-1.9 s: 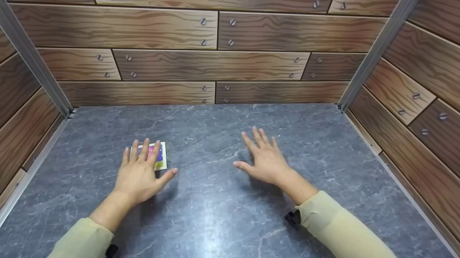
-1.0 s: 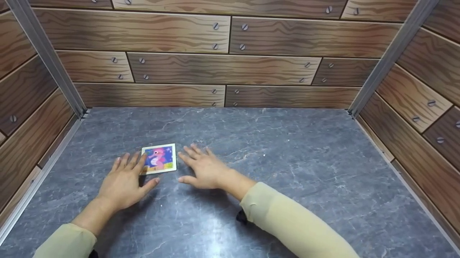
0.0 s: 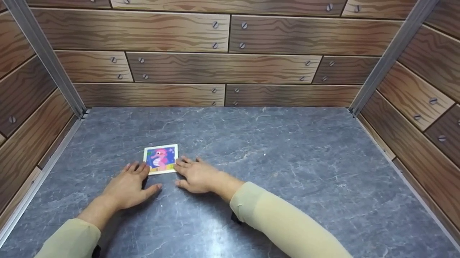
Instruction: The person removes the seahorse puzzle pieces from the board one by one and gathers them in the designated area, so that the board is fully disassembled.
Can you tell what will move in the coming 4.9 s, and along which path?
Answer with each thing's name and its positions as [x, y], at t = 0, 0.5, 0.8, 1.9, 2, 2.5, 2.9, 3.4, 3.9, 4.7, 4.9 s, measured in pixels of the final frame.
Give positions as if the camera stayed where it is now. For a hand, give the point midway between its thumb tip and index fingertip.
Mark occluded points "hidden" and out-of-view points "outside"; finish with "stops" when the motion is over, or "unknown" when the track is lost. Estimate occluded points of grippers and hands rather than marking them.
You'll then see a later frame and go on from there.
square seahorse puzzle board: [161, 159] [179, 163] [189, 165] [216, 173] [218, 174] [225, 177] [231, 180] [236, 181] stops
left hand: [165, 177] [182, 181] [192, 183] [217, 195] [218, 195] [225, 199] [231, 202] [235, 203] [234, 197] unknown
right hand: [183, 176] [202, 180] [212, 182] [240, 191] [241, 192] unknown

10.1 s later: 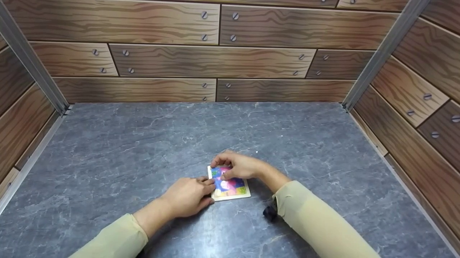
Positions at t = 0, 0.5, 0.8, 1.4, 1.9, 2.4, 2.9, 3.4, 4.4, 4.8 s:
right hand: [225, 175] [225, 173] [226, 172] [225, 172] [224, 173] [223, 175] [223, 175] [224, 175] [225, 170] [228, 166]

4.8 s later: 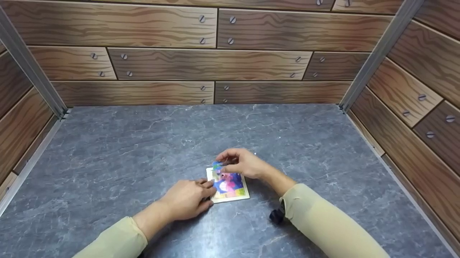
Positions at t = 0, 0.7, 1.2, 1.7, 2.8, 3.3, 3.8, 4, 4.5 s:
blue and green puzzle piece: [217, 167] [238, 155] [248, 154] [254, 153] stops
right hand: [226, 168] [246, 158] [256, 157] [263, 156] [261, 157] [260, 157] [260, 157] [260, 157] [261, 153]

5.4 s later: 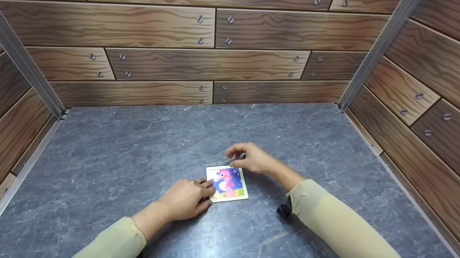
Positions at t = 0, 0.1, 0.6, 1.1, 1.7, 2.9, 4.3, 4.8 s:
right hand: [235, 163] [232, 164] [227, 172] [227, 176] stops

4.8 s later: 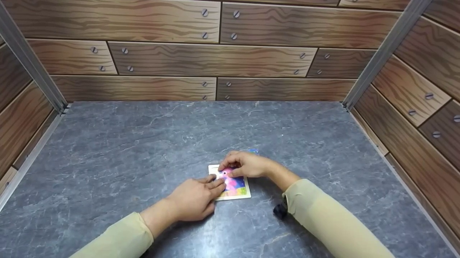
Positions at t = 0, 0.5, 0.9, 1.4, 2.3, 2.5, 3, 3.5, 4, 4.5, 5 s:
right hand: [231, 175] [231, 175] [230, 175] [231, 175] [234, 174] [234, 174] [233, 173] [232, 173] [233, 175] [233, 175] [236, 166]

